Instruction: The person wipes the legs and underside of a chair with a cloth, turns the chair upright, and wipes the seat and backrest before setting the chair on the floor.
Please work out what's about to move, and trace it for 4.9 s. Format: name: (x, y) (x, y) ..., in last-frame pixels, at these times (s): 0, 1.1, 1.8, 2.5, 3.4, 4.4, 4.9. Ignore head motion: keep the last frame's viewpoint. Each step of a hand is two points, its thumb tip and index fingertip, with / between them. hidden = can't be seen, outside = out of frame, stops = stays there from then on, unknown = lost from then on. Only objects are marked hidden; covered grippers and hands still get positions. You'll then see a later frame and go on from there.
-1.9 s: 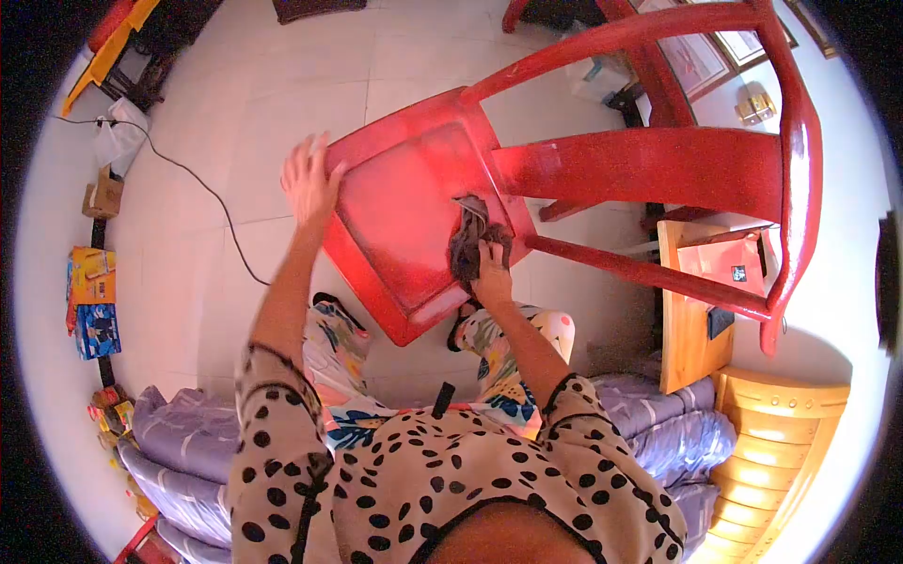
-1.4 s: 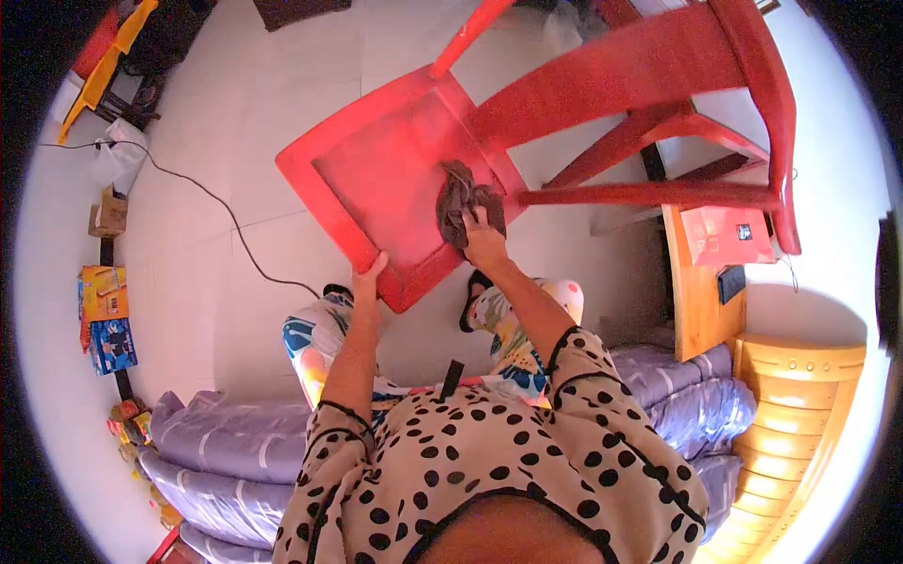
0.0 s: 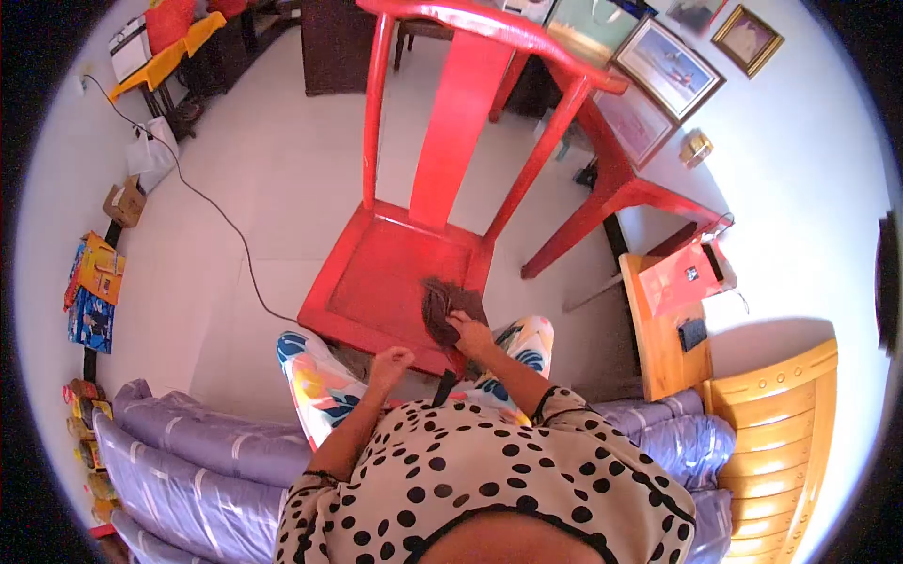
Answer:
red wooden chair: (425, 233) (420, 223) (423, 217) (419, 220) (420, 219) (418, 207) (422, 204)
dark brown cloth: (451, 310) (560, 72) (380, 35) (539, 89) (444, 252) (393, 226) (413, 231)
left hand: (412, 355)/(408, 356) (353, 301)/(346, 300) stops
right hand: (459, 341)/(449, 319) (556, 45)/(573, 40) (371, 18)/outside (555, 75)/(565, 58) (440, 282)/(442, 257) (382, 243)/(382, 218) (430, 243)/(427, 223)

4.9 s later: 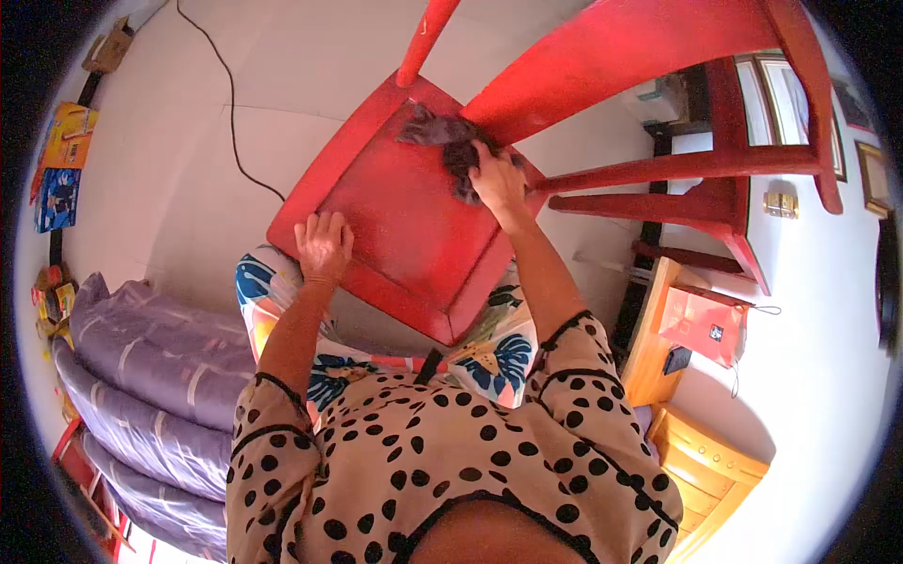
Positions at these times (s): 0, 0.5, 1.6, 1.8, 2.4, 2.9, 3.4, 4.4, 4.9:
red wooden chair: (487, 121) (477, 136) (470, 152) (471, 149) (468, 151) (470, 149) (474, 146) (487, 143) (483, 137)
dark brown cloth: (457, 147) (472, 232) (408, 250) (408, 250) (408, 250) (397, 243) (447, 230) (424, 213) (437, 217)
left hand: (345, 224)/(340, 226) (345, 229)/(338, 225) (332, 234)/(338, 219) (330, 234)/(336, 218) (335, 233)/(339, 224) (461, 280)/(463, 261) (490, 200)/(485, 200) (513, 200)/(522, 190) (515, 194)/(518, 182)
right hand: (474, 170)/(481, 140) (454, 256)/(459, 238) (522, 223)/(523, 222) (518, 229)/(513, 224) (522, 233)/(512, 236) stops

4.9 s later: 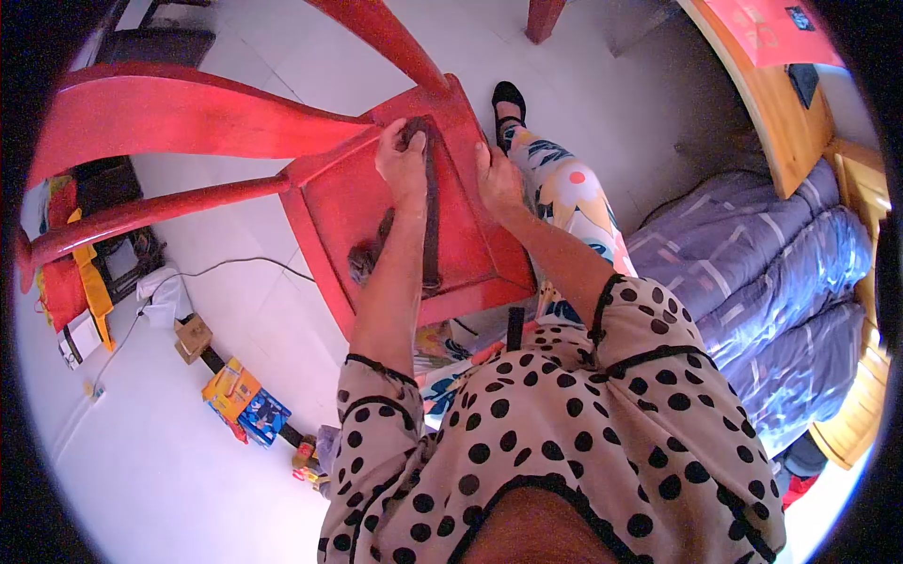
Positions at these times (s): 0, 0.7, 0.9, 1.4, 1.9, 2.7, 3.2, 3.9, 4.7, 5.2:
red wooden chair: (343, 147) (348, 151) (346, 156) (349, 161) (352, 156) (347, 158) (350, 153) (327, 174) (316, 176) (311, 170)
dark brown cloth: (409, 219) (389, 244) (392, 249) (404, 260) (404, 256) (394, 262) (394, 262) (394, 262) (356, 301) (370, 239)
left hand: (420, 135)/(410, 123) (440, 164)/(444, 152) (456, 210)/(459, 194) (480, 290)/(493, 273) (473, 289)/(494, 273) (339, 289)/(317, 284) (326, 290)/(324, 296) stops
right hand: (480, 144)/(486, 154) (480, 145)/(488, 159) (479, 144)/(485, 156) (480, 146)/(488, 156) (482, 144)/(489, 155) (476, 144)/(485, 150) (469, 144)/(487, 141) (412, 193)/(408, 176) (307, 292)/(307, 285) (295, 209)/(293, 195)

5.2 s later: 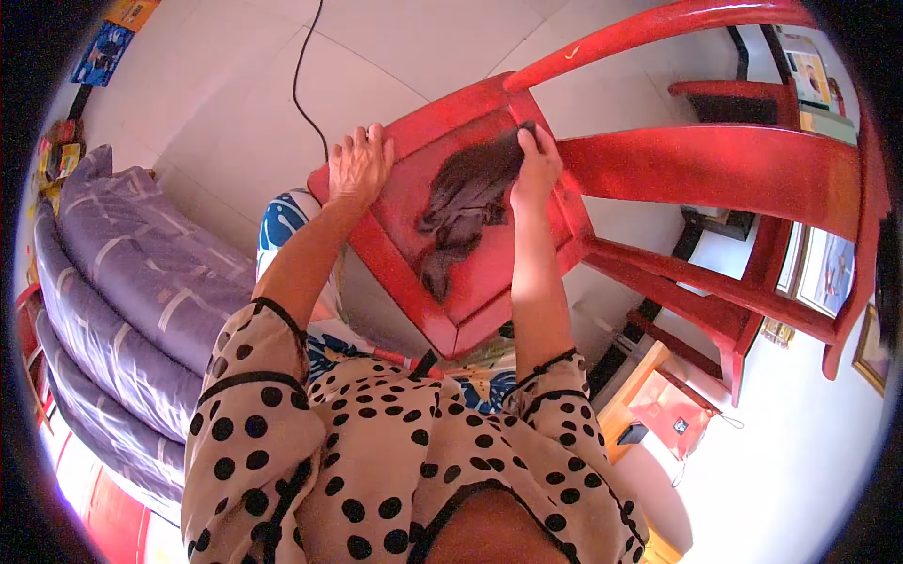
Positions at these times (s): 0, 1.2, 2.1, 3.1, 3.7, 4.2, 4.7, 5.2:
dark brown cloth: (466, 200) (468, 201) (467, 202) (468, 200) (464, 202) (438, 220) (438, 211) (432, 215)
right hand: (522, 132)/(528, 123) (508, 128)/(506, 108) (503, 122)/(508, 110) (506, 127)/(506, 111) (492, 130)/(492, 114) (435, 166)/(430, 148) (426, 197)/(451, 160) (408, 184)/(423, 158)

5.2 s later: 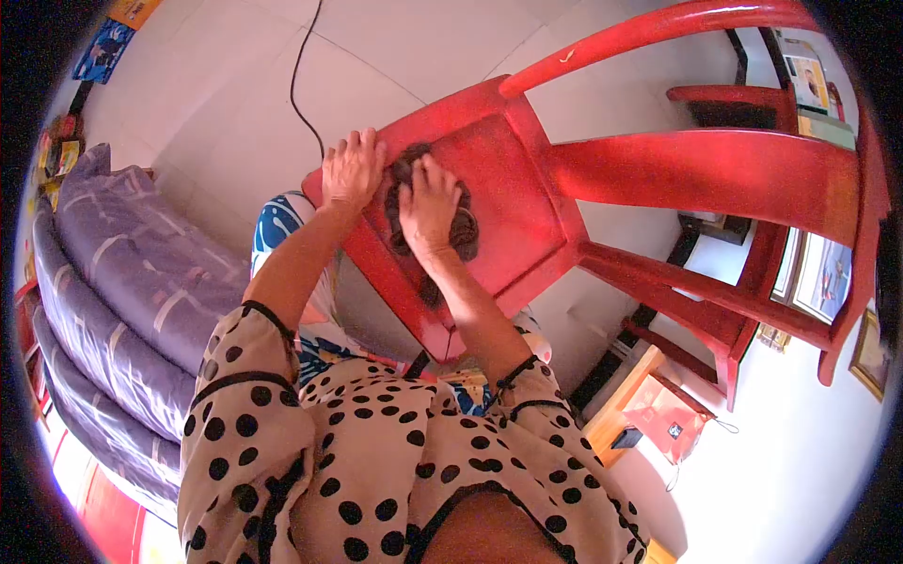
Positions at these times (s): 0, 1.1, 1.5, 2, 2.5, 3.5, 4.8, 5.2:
red wooden chair: (553, 173) (549, 175) (576, 172) (560, 169) (549, 175) stops
dark brown cloth: (426, 219) (431, 256) (496, 222) (497, 232) (481, 249) (479, 238) (423, 211) (425, 207)
right hand: (402, 188)/(418, 162) (435, 225)/(433, 208) (534, 174)/(531, 147) (548, 211)/(548, 191) (481, 221)/(509, 196) (490, 204)/(508, 186) (377, 216)/(363, 194) (375, 213)/(363, 197)

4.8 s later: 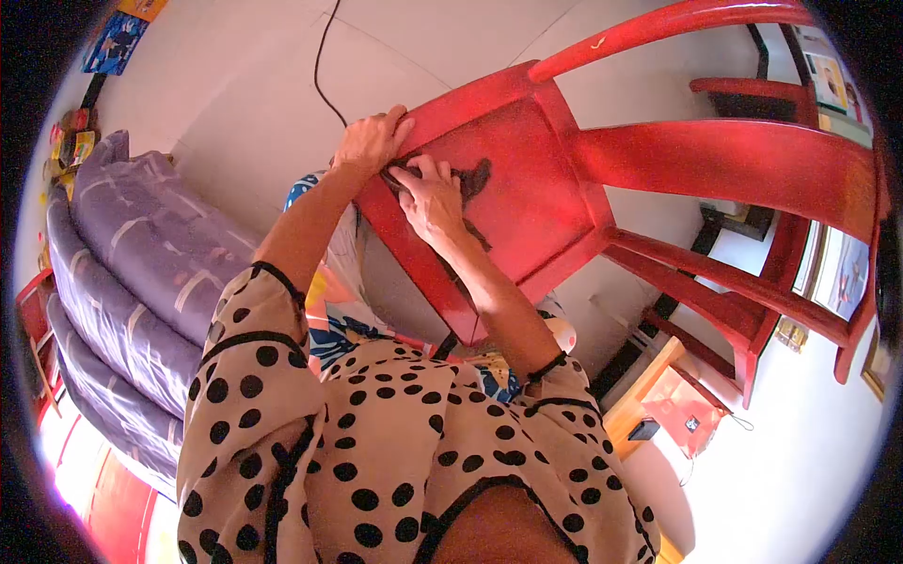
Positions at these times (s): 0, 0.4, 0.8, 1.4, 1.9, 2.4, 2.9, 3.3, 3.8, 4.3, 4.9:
dark brown cloth: (454, 190) (456, 188) (465, 232) (476, 264) (475, 269) (465, 272) (448, 243) (444, 229) (485, 129) (472, 138) (463, 138)
right hand: (407, 195)/(394, 173) (406, 192)/(393, 176) (429, 251)/(426, 223) (479, 298)/(453, 271) (480, 294)/(455, 268) (458, 278)/(458, 245) (435, 241)/(436, 205) (433, 206)/(443, 175) (509, 98)/(524, 67) (499, 121)/(506, 81) (478, 122)/(487, 86)

